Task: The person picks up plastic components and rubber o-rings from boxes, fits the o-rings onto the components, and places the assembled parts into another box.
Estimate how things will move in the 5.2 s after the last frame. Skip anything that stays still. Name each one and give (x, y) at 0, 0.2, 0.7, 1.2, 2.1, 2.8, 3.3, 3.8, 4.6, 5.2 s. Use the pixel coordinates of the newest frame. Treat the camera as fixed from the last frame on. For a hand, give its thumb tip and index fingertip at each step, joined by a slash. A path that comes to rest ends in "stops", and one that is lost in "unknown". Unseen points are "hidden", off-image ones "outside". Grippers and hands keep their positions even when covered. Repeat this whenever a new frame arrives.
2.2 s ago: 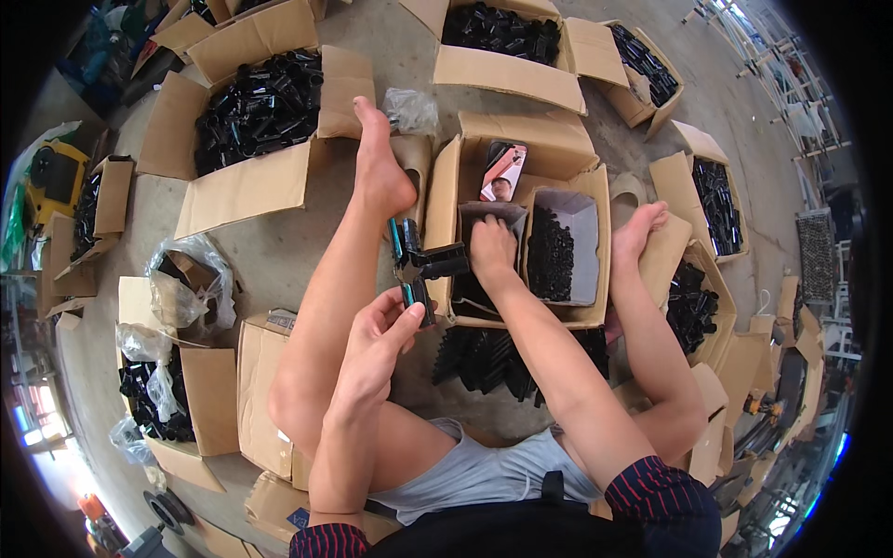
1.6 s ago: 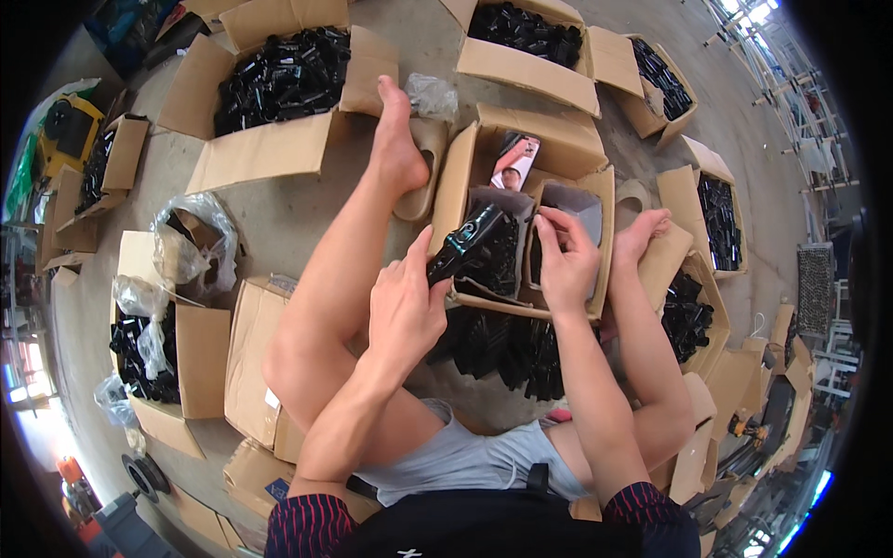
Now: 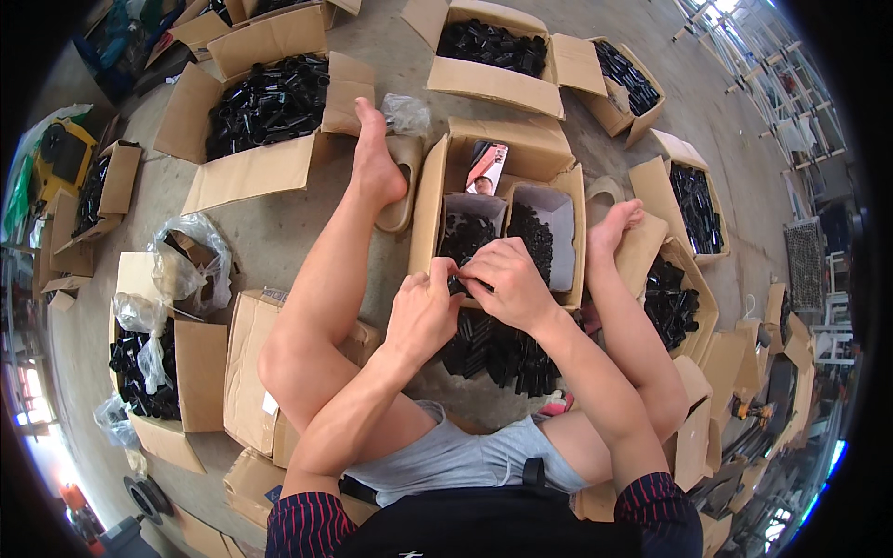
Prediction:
black T-shaped pipe connector: (455, 283) (456, 283) (454, 282) (455, 281) (444, 246) (435, 222) stops
left hand: (454, 299)/(447, 269) (454, 298)/(445, 270) (453, 297)/(445, 270) (454, 297)/(446, 269) (424, 261)/(427, 254) (419, 251)/(426, 240) (424, 256)/(426, 242) (433, 261)/(424, 246) stops
right hand: (471, 282)/(468, 275) (472, 282)/(469, 274) (465, 278)/(468, 270) (465, 282)/(466, 268) (552, 233)/(548, 229) (528, 228)/(529, 221) (472, 243)/(475, 232) (445, 244)/(448, 239) stops

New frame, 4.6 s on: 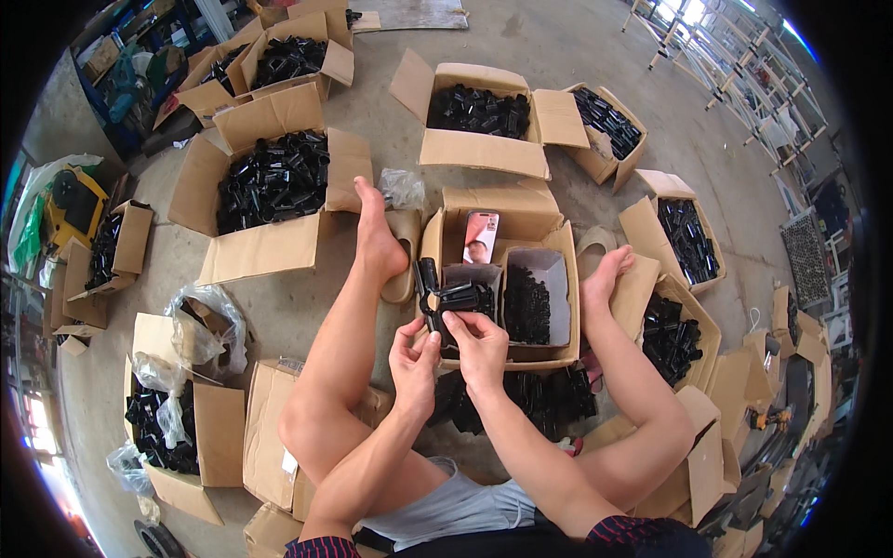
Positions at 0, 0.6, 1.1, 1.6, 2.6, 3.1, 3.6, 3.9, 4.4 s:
black T-shaped pipe connector: (442, 297) (441, 296) (432, 298) (441, 296) (449, 302) (453, 306) (478, 328) (482, 335) (513, 377)
left hand: (437, 335)/(425, 319) (437, 332)/(423, 316) (428, 335)/(415, 317) (431, 335)/(419, 318) (436, 339)/(427, 321) (444, 342)/(433, 324) (459, 359)/(453, 340) (467, 366)/(462, 348) (486, 397)/(487, 380)
right hand: (448, 317)/(450, 316) (448, 316)/(448, 315) (447, 320)/(447, 317) (449, 320)/(448, 321) (456, 324)/(454, 322) (460, 326)/(455, 324) (483, 349)/(477, 345) (486, 355)/(481, 354) (536, 383)/(525, 378)

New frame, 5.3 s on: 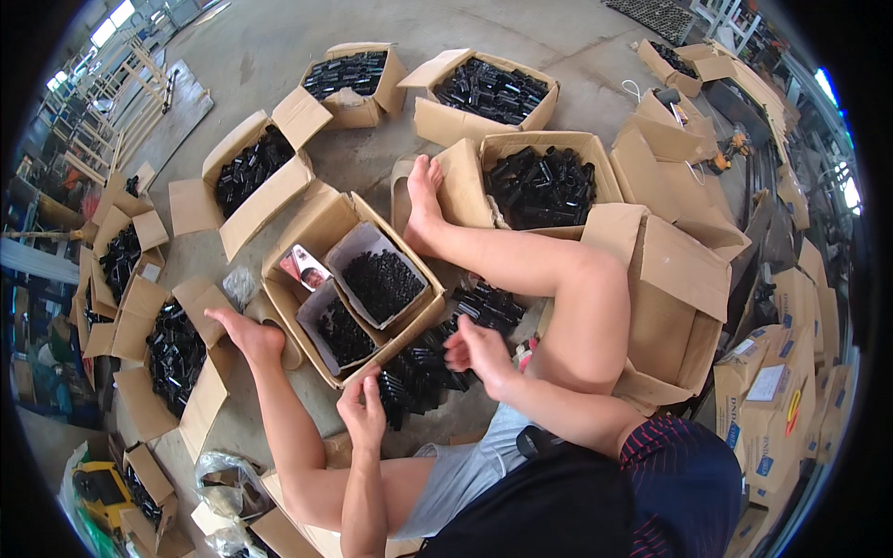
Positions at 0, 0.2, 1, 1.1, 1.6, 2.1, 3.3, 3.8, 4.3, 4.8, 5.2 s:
black T-shaped pipe connector: hidden hidden hidden hidden hidden (432, 363) (423, 386) (407, 369) (397, 371) stops
left hand: (374, 379)/(373, 366) (390, 375)/(385, 352) (343, 370)/(335, 361) (340, 371)/(333, 361) (344, 370)/(342, 362) (380, 370)/(375, 363) (406, 384)/(426, 386) (406, 381)/(408, 371) (385, 377)/(390, 357) (405, 384)/(411, 369) (404, 384)/(409, 370)
right hand: (461, 321)/(441, 342) (402, 383)/(383, 395) (440, 382)/(430, 363) (437, 379)/(428, 360) (440, 377)/(434, 358) (442, 377)/(434, 358) (432, 383)/(419, 371) (429, 368)/(420, 356) (410, 365)/(401, 353) stops

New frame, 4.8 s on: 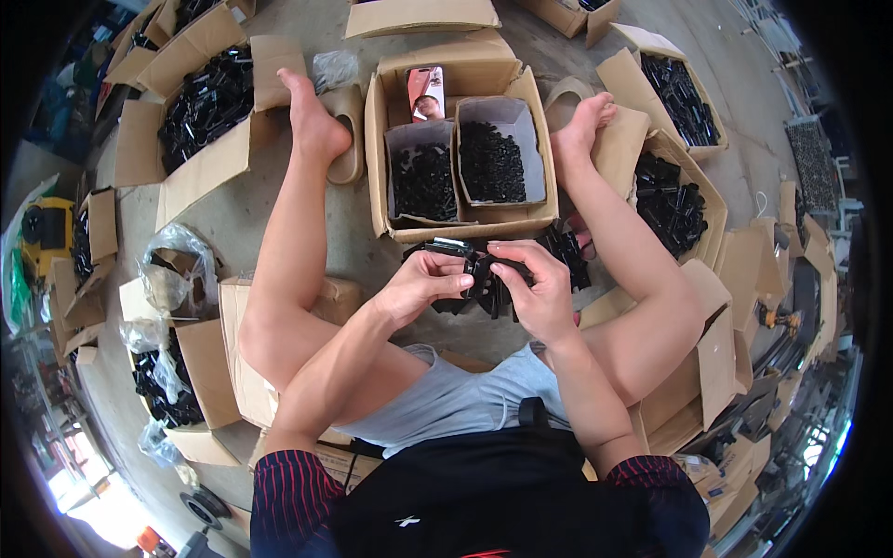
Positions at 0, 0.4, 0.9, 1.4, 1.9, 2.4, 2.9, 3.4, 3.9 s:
black T-shaped pipe connector: (474, 262) (473, 262) (417, 196) (276, 183) (291, 173) (300, 175) (366, 172) stops
left hand: (469, 278)/(479, 266) (472, 278)/(478, 266) (420, 226)/(421, 211) (280, 189)/(284, 178) (297, 187)/(298, 175) (312, 183)/(312, 176) (371, 188)/(368, 179) (379, 198)/(374, 187) (383, 197)/(375, 185)
right hand: (499, 266)/(495, 250) (496, 262)/(493, 246) (510, 205)/(519, 168) (422, 161)/(418, 155) (430, 169)/(424, 158) (427, 179)/(435, 172) (414, 177)/(410, 164) (390, 173)/(395, 163) (396, 178)/(397, 169)

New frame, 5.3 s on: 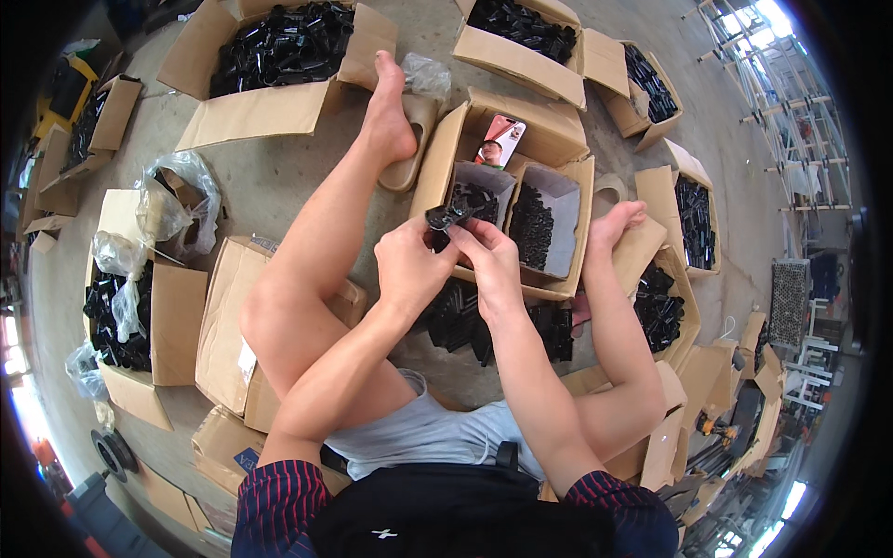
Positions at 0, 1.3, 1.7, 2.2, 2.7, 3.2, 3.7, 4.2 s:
black T-shaped pipe connector: (444, 222) (451, 205) (451, 205) (450, 204) (449, 202) (444, 199) stops
left hand: (450, 239)/(443, 227) (436, 215)/(441, 207) (441, 216)/(440, 208) (442, 217)/(437, 209) (442, 220)/(435, 210) (437, 218)/(431, 207) stops
right hand: (455, 228)/(455, 222) (528, 215)/(529, 208) (527, 223)/(530, 220) (481, 217)/(484, 207) (467, 211)/(467, 204) (453, 220)/(457, 212) stops

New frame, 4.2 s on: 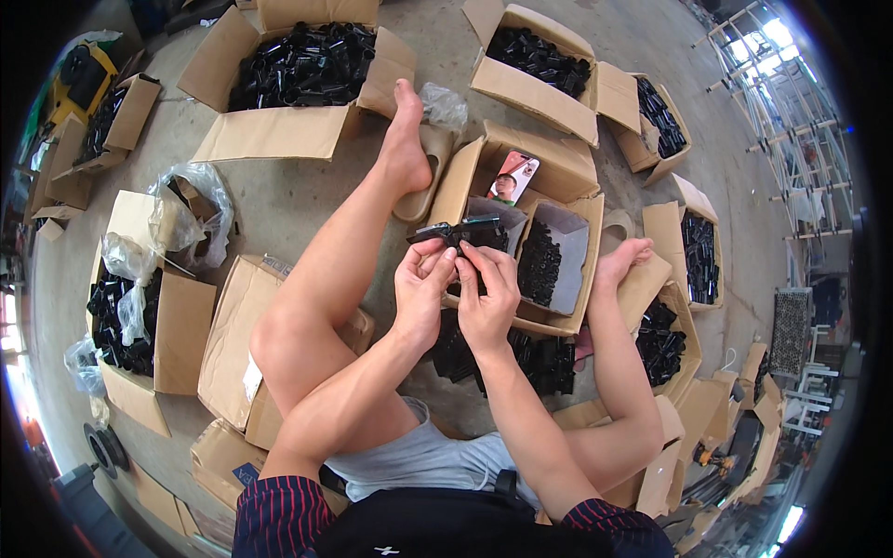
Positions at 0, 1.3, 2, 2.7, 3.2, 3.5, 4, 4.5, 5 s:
black T-shaped pipe connector: (455, 234) (464, 236) (461, 234) (463, 238) (463, 240) (466, 244) (476, 252) (477, 260) (482, 261)
left hand: (449, 253)/(441, 242) (461, 257)/(452, 244) (460, 257)/(451, 246) (463, 260)/(452, 246) (463, 263)/(453, 251) (465, 265)/(454, 253) (472, 273)/(463, 262) (475, 281)/(468, 267) (478, 283)/(471, 267)
right hand: (463, 260)/(467, 248) (480, 244)/(483, 243) (478, 244)/(479, 242) (481, 250)/(486, 247) (480, 249)/(485, 247) (481, 254)/(485, 257) (493, 266)/(493, 268) (491, 271)/(497, 269) (494, 277)/(499, 274)

